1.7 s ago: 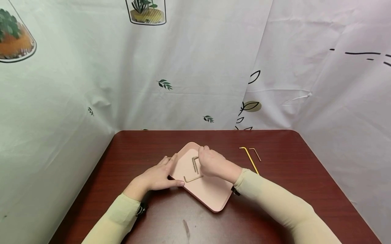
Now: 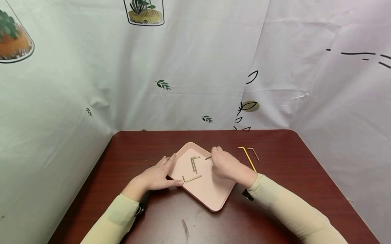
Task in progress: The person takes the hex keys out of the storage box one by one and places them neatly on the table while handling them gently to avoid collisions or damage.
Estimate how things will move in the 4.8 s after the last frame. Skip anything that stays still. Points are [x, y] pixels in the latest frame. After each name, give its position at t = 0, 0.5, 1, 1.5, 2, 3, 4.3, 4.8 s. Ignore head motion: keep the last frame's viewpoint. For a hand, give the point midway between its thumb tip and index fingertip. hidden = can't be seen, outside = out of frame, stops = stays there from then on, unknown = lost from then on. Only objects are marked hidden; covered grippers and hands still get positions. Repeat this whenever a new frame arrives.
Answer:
small metal hex key: [209, 158] [212, 158] [215, 157] [219, 155] [224, 153] [232, 151] [243, 148] [248, 147]
right hand: [213, 162] [217, 162] [220, 162] [223, 160] [229, 159] [238, 156] [247, 155] [251, 154]

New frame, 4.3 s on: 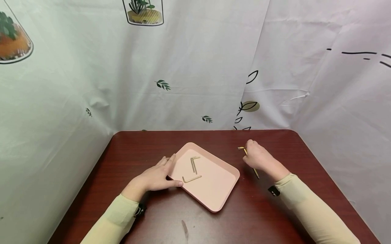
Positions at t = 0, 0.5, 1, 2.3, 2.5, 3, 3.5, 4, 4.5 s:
small metal hex key: [243, 148] [248, 147] [251, 147] [258, 145] [259, 145] [260, 146] [260, 147] stops
right hand: [247, 155] [251, 154] [255, 153] [263, 149] stops

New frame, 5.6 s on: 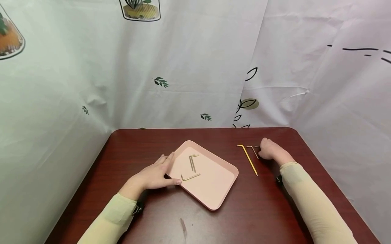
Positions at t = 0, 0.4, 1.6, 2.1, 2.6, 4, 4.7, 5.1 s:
right hand: [263, 149] [262, 149] [262, 148] [262, 149] [258, 148] [243, 146] [235, 147] [230, 149]

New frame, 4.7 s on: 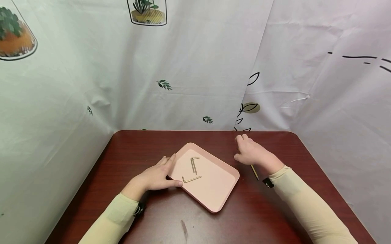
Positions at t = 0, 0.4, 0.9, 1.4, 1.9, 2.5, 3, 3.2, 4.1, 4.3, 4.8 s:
right hand: [236, 150] [232, 151] [226, 153] [218, 157] [211, 160] [204, 161] [201, 163] [199, 164] [194, 171] [193, 172] [191, 177]

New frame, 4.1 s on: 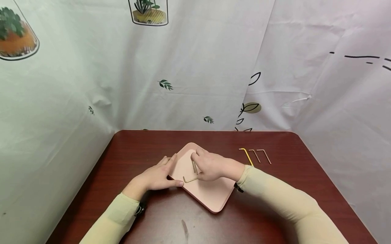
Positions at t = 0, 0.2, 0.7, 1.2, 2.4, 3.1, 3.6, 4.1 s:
right hand: [195, 171] [194, 172] [192, 177] [193, 180] [192, 185] stops

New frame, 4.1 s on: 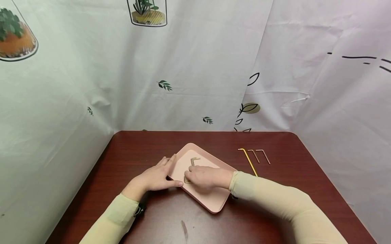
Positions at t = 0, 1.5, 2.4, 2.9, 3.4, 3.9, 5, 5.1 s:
small metal hex key: [188, 182] [191, 179] [196, 176] [198, 174] [200, 173] [203, 172] [213, 166] [213, 165]
right hand: [189, 184] [190, 182] [196, 178] [199, 177] [201, 176] [204, 175] [213, 170] [214, 170]

